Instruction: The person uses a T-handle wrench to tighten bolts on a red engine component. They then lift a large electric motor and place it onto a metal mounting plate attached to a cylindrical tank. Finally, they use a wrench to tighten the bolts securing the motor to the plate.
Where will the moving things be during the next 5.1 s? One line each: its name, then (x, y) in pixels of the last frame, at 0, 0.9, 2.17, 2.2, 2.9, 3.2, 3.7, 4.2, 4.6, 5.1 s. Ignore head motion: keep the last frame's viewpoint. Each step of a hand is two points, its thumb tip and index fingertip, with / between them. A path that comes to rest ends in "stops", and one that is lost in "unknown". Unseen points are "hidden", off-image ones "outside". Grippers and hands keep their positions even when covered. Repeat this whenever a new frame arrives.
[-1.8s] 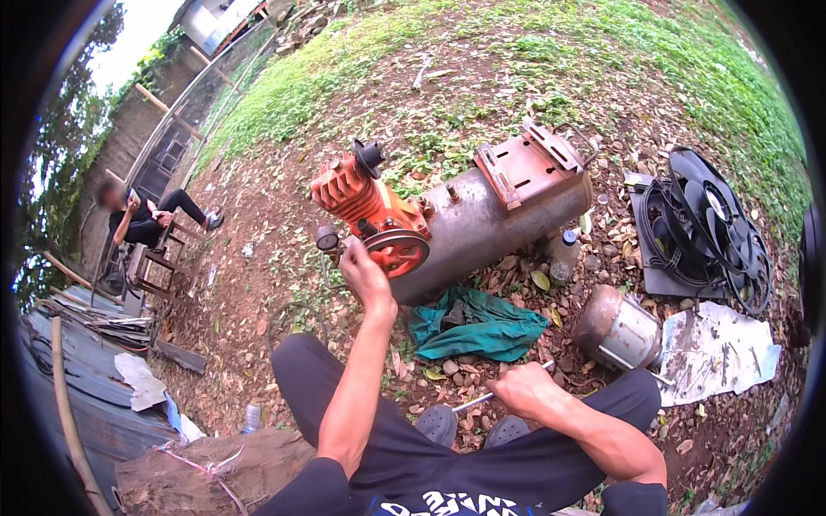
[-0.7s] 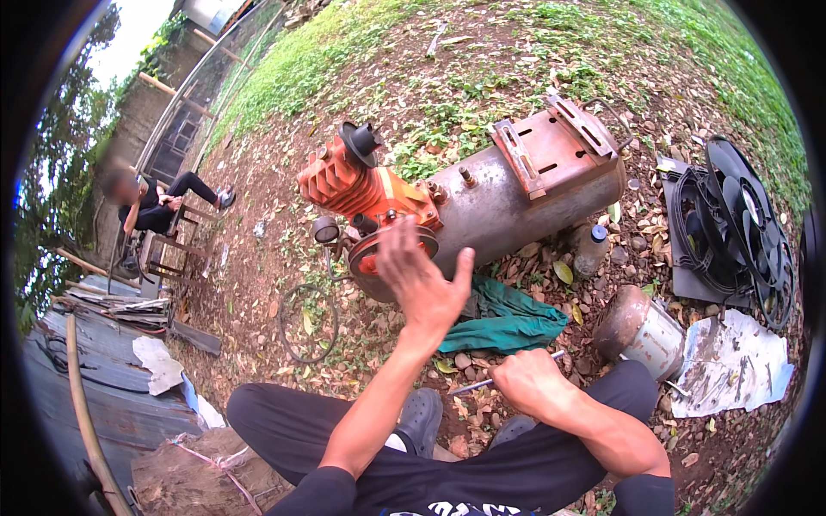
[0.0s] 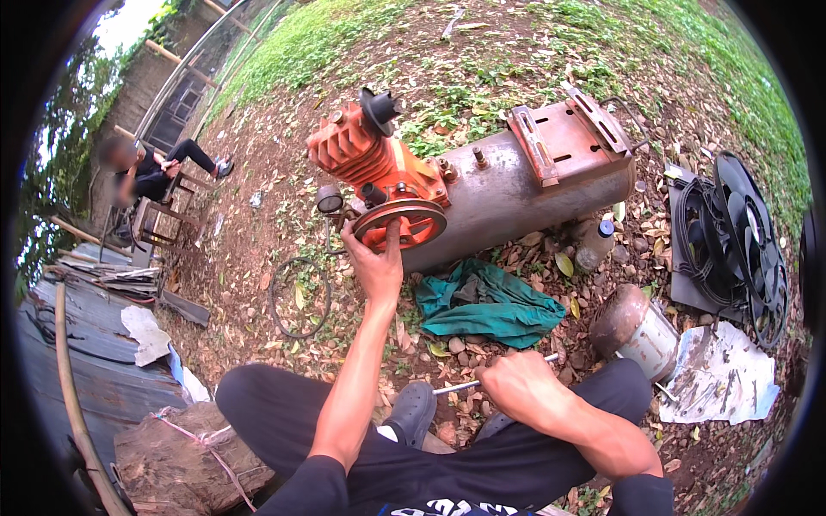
metal T-handle wrench: (488, 379) (479, 395) (532, 301) (535, 302) (503, 302) (477, 305) (499, 302) (491, 296) (479, 293) (475, 295)
orange compressor pulley wheel: (399, 226) (401, 224) (412, 216) (412, 217) (402, 222) (409, 219) (398, 226) (399, 226) (406, 219) (418, 216)
left hand: (396, 224)/(358, 221) (379, 234)/(369, 225) (363, 241)/(411, 222) (363, 243)/(415, 224) (375, 237)/(364, 227) (380, 236)/(375, 227) (365, 227)/(354, 213) (373, 226)/(366, 214) (375, 236)/(371, 224) (399, 243)/(421, 229)
right hand: (495, 384)/(496, 380) (482, 399)/(484, 393) (609, 300)/(577, 319) (612, 301)/(578, 319) (571, 326)/(546, 321) (527, 334)/(521, 319) (559, 330)/(544, 319) (547, 333)/(537, 318) (537, 336)/(534, 318) (512, 344)/(514, 324)

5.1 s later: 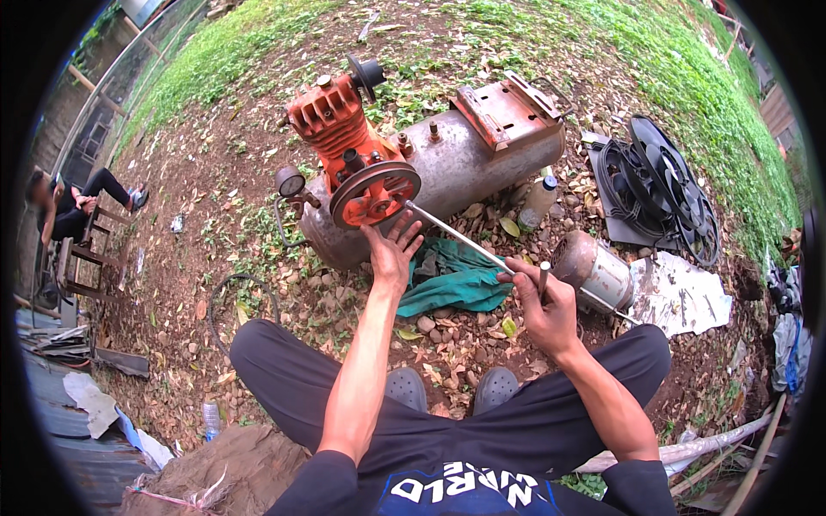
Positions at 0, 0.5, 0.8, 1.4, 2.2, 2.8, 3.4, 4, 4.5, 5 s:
metal T-handle wrench: (470, 243) (455, 245) (461, 251) (454, 243) (443, 243) (448, 251) (461, 241) (449, 247) (445, 245) (440, 251)
left hand: (362, 224)/(375, 212) (354, 221)/(353, 220) (345, 222)/(344, 216) (347, 208)/(330, 199) (354, 210)/(335, 204) (431, 234)/(457, 238) (442, 229)/(460, 230) (437, 232)/(450, 228) (432, 227)/(443, 223) (425, 221)/(434, 222)
right hand: (517, 277)/(511, 261) (495, 298)/(491, 269) (512, 295)/(508, 279) (485, 292)/(483, 274) (475, 297)/(477, 276) (511, 288)/(492, 297) (548, 314)/(503, 339) (492, 325)/(520, 294) (496, 318)/(502, 297) (465, 335)/(487, 289)

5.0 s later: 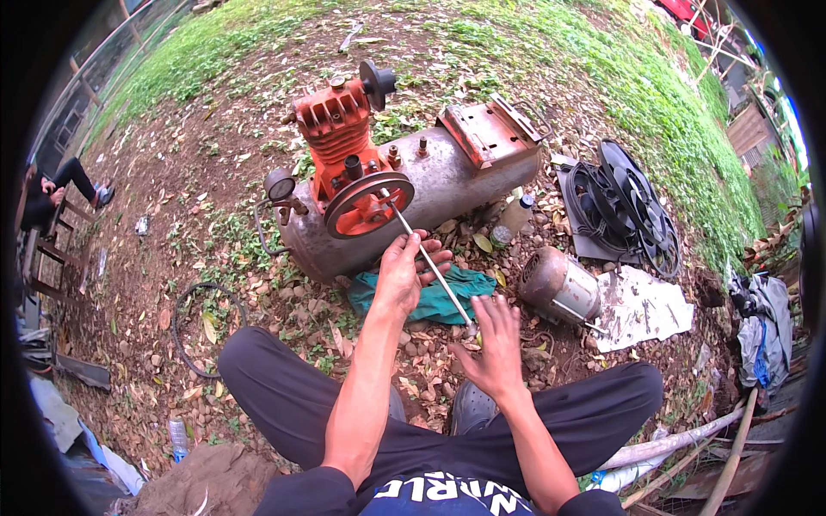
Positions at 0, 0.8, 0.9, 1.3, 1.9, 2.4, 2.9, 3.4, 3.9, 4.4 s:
left hand: (417, 234)/(424, 235) (404, 240)/(417, 236) (403, 240)/(417, 236) (401, 243)/(417, 236) (395, 258)/(440, 257) (452, 320)/(471, 293) (456, 298)/(472, 296) (454, 324)/(445, 310) (461, 318)/(444, 318) (463, 316)/(447, 323)
right hand: (455, 345)/(477, 300) (438, 330)/(459, 298) (438, 330)/(461, 297) (448, 320)/(455, 299) (441, 303)/(443, 291) (488, 274)/(467, 274) (453, 292)/(448, 277) (455, 297)/(436, 284) (461, 295)/(440, 280) (465, 293)/(441, 282)

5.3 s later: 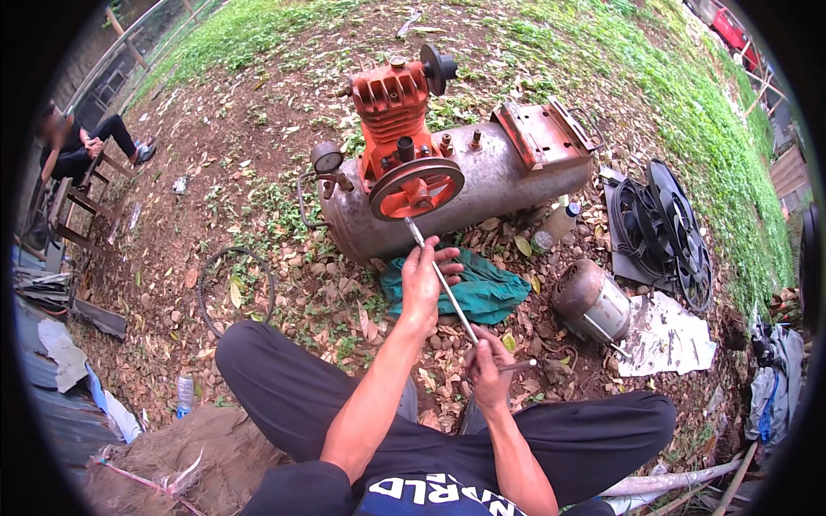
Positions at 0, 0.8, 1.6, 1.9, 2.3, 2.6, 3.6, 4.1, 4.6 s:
metal T-handle wrench: (449, 293) (429, 276) (435, 279) (433, 283) (438, 282) (434, 282) stops
left hand: (429, 242)/(437, 239) (409, 221)/(420, 218) (415, 223)/(424, 226) (408, 221)/(424, 221) (416, 220)/(431, 220) (417, 215)/(432, 217) (414, 221)/(437, 225) (408, 212)/(429, 215) (408, 210)/(427, 211)
right hand: (482, 339)/(474, 326) (442, 320)/(446, 296) (447, 346)/(459, 331) (464, 337)/(433, 351) (481, 362)/(490, 352) (443, 363)/(471, 326) (459, 356)/(455, 331) (441, 357)/(453, 330) (465, 354)/(468, 352)

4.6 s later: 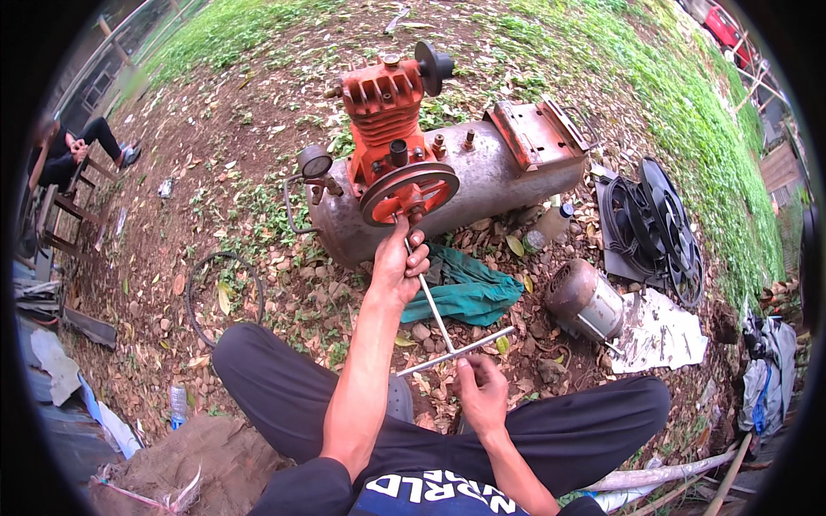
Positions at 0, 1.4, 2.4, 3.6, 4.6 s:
left hand: (400, 215)/(419, 216) (438, 320)/(433, 296) (451, 348)/(440, 357) (448, 304)/(442, 308) (394, 278)/(448, 289)
right hand: (462, 361)/(465, 358) (450, 318)/(422, 309) (464, 309)/(426, 310) (432, 362)/(466, 303) (402, 346)/(432, 302)

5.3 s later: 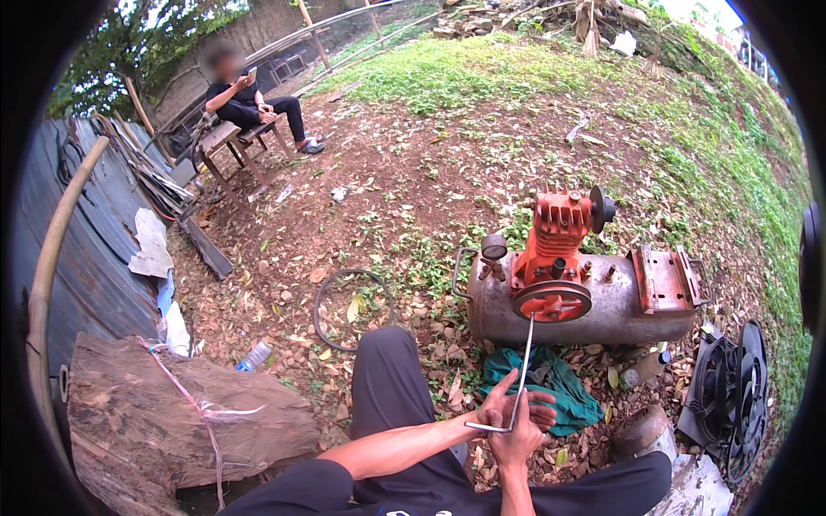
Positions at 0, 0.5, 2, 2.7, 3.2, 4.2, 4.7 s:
left hand: (515, 368)/(554, 399) (521, 378)/(545, 428) (528, 398)/(529, 435) (522, 372)/(523, 400) (518, 364)/(528, 386) (510, 413)/(530, 412) (524, 426)/(528, 421)
right hand: (488, 410)/(527, 391) (488, 411)/(526, 391) (483, 416)/(488, 406) (513, 405)/(535, 394) (514, 404)/(536, 388) (519, 406)/(530, 387) (521, 409)/(530, 387)

